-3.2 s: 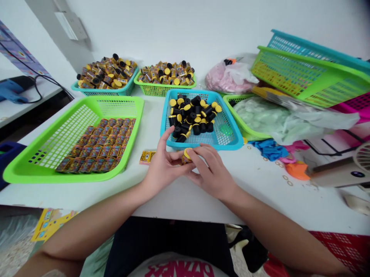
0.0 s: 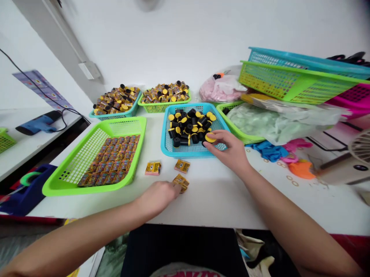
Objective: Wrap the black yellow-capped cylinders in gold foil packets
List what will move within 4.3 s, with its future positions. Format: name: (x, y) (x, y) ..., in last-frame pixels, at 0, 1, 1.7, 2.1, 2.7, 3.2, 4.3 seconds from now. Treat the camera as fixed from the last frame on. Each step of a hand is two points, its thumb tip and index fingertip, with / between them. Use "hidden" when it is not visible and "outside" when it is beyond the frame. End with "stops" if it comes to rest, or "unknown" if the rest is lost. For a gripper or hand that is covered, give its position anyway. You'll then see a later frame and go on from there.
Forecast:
black yellow-capped cylinder: (210, 139) (193, 156) (190, 160) (186, 167) (179, 165) (176, 170) (127, 136)
gold foil packet: (180, 183) (186, 166) (181, 163) (181, 171) (179, 172) (177, 174) (130, 139)
left hand: (172, 192)/(177, 195) (179, 165)/(181, 144) (186, 169)/(180, 144) (188, 176)/(184, 146) (187, 170)/(170, 140) (187, 178)/(182, 152) (139, 138)/(132, 138)
right hand: (206, 143)/(207, 138) (196, 155)/(192, 147) (192, 166)/(189, 153) (190, 171)/(186, 156) (180, 180)/(176, 159) (176, 183)/(170, 168) (189, 138)/(187, 131)

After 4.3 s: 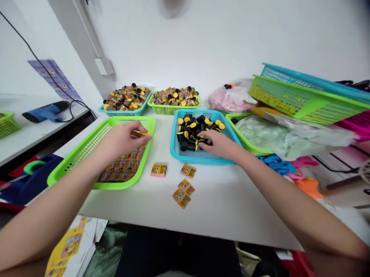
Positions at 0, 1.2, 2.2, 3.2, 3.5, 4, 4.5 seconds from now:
black yellow-capped cylinder: hidden (212, 141) (213, 156) (197, 170) (196, 168) (190, 172) (186, 181)
gold foil packet: (140, 138) (148, 135) stops
gold foil packet: (186, 187) (190, 190) (194, 167) (193, 174) (193, 172) (188, 177) (184, 184)
left hand: (151, 139)/(144, 138) (182, 198)/(187, 179) (191, 168)/(189, 145) (201, 180)/(189, 146) (203, 175)/(187, 147) (200, 182)/(191, 155) (198, 197)/(199, 162)
right hand: (198, 144)/(196, 137) (212, 147)/(213, 136) (217, 156)/(212, 150) (196, 180)/(196, 172) (195, 181)/(191, 163) (192, 185)/(184, 174) (193, 198)/(188, 181)

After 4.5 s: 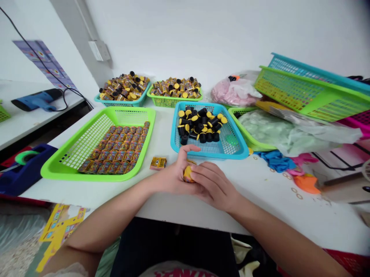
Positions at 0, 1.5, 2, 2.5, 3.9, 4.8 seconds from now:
black yellow-capped cylinder: (189, 174) (137, 123) (147, 123) stops
black yellow-capped cylinder: hidden (197, 133) (215, 143) (216, 147) (201, 168) (193, 168)
gold foil packet: (187, 178) (137, 125) (147, 125) stops
gold foil packet: (188, 182) (188, 182) (189, 185) (200, 171) (196, 172) (193, 175)
left hand: (199, 191)/(201, 155) (146, 119)/(143, 119) (194, 227)/(191, 192) (199, 172)/(200, 174) (201, 178)/(199, 153) (197, 171)/(187, 140)
right hand: (195, 192)/(191, 174) (197, 138)/(196, 125) (217, 150)/(220, 141) (216, 154)/(220, 143) (204, 175)/(199, 161) (194, 178)/(191, 163)

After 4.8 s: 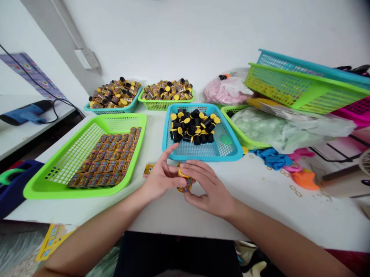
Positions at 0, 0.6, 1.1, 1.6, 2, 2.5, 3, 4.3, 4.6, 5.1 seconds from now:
black yellow-capped cylinder: (184, 175) (129, 138) (118, 131) hidden hidden hidden hidden hidden hidden hidden
black yellow-capped cylinder: hidden hidden (194, 137) (208, 145) (214, 153) (214, 155) (210, 157) (198, 174) (193, 178) (191, 184)
gold foil packet: (183, 184) (128, 144) (118, 133) hidden hidden hidden hidden hidden hidden hidden
gold foil packet: hidden hidden hidden hidden hidden (176, 222) (178, 180) (188, 180) (183, 180) (186, 194)
stack of gold foil packets: (183, 169) (183, 169) (183, 169) (183, 169) (186, 169) (176, 224) (178, 182) hidden hidden hidden
left hand: (187, 179)/(178, 144) (135, 143)/(128, 143) (130, 123)/(126, 125) unknown
right hand: (187, 185)/(181, 171) (195, 137)/(192, 128) (192, 138)/(187, 132) (205, 146)/(206, 139) (212, 155)/(215, 147) (212, 157)/(214, 149) (209, 159)/(210, 152) (202, 180)/(195, 167) (200, 184)/(191, 171) (204, 187)/(190, 178)

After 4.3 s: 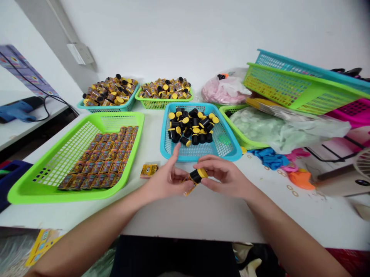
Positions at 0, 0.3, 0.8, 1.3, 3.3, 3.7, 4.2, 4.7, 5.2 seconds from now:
black yellow-capped cylinder: (198, 175) (192, 180) (191, 186) (185, 180) hidden hidden hidden hidden hidden
black yellow-capped cylinder: hidden hidden hidden hidden (209, 145) (207, 146) (208, 148) (207, 151) (206, 159)
gold foil packet: (187, 182) (181, 182) (186, 196) (184, 185) hidden hidden hidden hidden hidden
gold foil packet: hidden hidden hidden hidden hidden hidden (178, 206) (186, 159) (187, 166)
left hand: (195, 185)/(177, 146) (194, 191)/(178, 144) (191, 192)/(181, 150) (201, 190)/(194, 159) unknown
right hand: (201, 182)/(195, 169) (199, 186)/(190, 172) (204, 189)/(190, 180) (188, 188)/(183, 175) (210, 148)/(210, 140) (208, 152)/(207, 142) (209, 153)/(206, 144) (210, 157)/(208, 145) (212, 162)/(206, 151)

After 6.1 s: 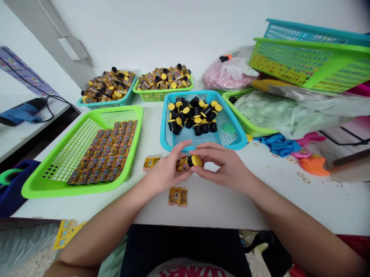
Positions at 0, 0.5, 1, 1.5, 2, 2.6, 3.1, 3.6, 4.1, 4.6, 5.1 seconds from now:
black yellow-capped cylinder: (192, 162) (181, 166) (178, 169) (165, 175) (96, 122) hidden hidden hidden hidden hidden hidden
black yellow-capped cylinder: hidden hidden hidden hidden hidden (196, 130) (210, 138) (210, 139) (212, 140) (205, 156) (197, 163)
gold foil packet: (183, 164) (178, 170) (171, 174) (162, 179) (96, 125) hidden hidden hidden hidden hidden hidden
gold foil packet: (178, 197) (178, 197) (178, 197) (178, 197) (178, 197) (178, 197) (176, 187) (175, 178) (179, 168) (188, 160) (181, 166)
left hand: (191, 171)/(189, 141) (194, 174)/(184, 140) (191, 176)/(187, 145) (173, 178)/(170, 164) (108, 122)/(105, 121) unknown
right hand: (194, 169)/(188, 155) (183, 177)/(173, 167) (182, 180)/(173, 172) (178, 179)/(176, 163) (191, 135)/(193, 132) (193, 138)/(190, 132) (206, 142)/(208, 137) (206, 143)/(207, 138) (207, 143)/(213, 138) (207, 155)/(205, 147) (196, 169)/(196, 158)

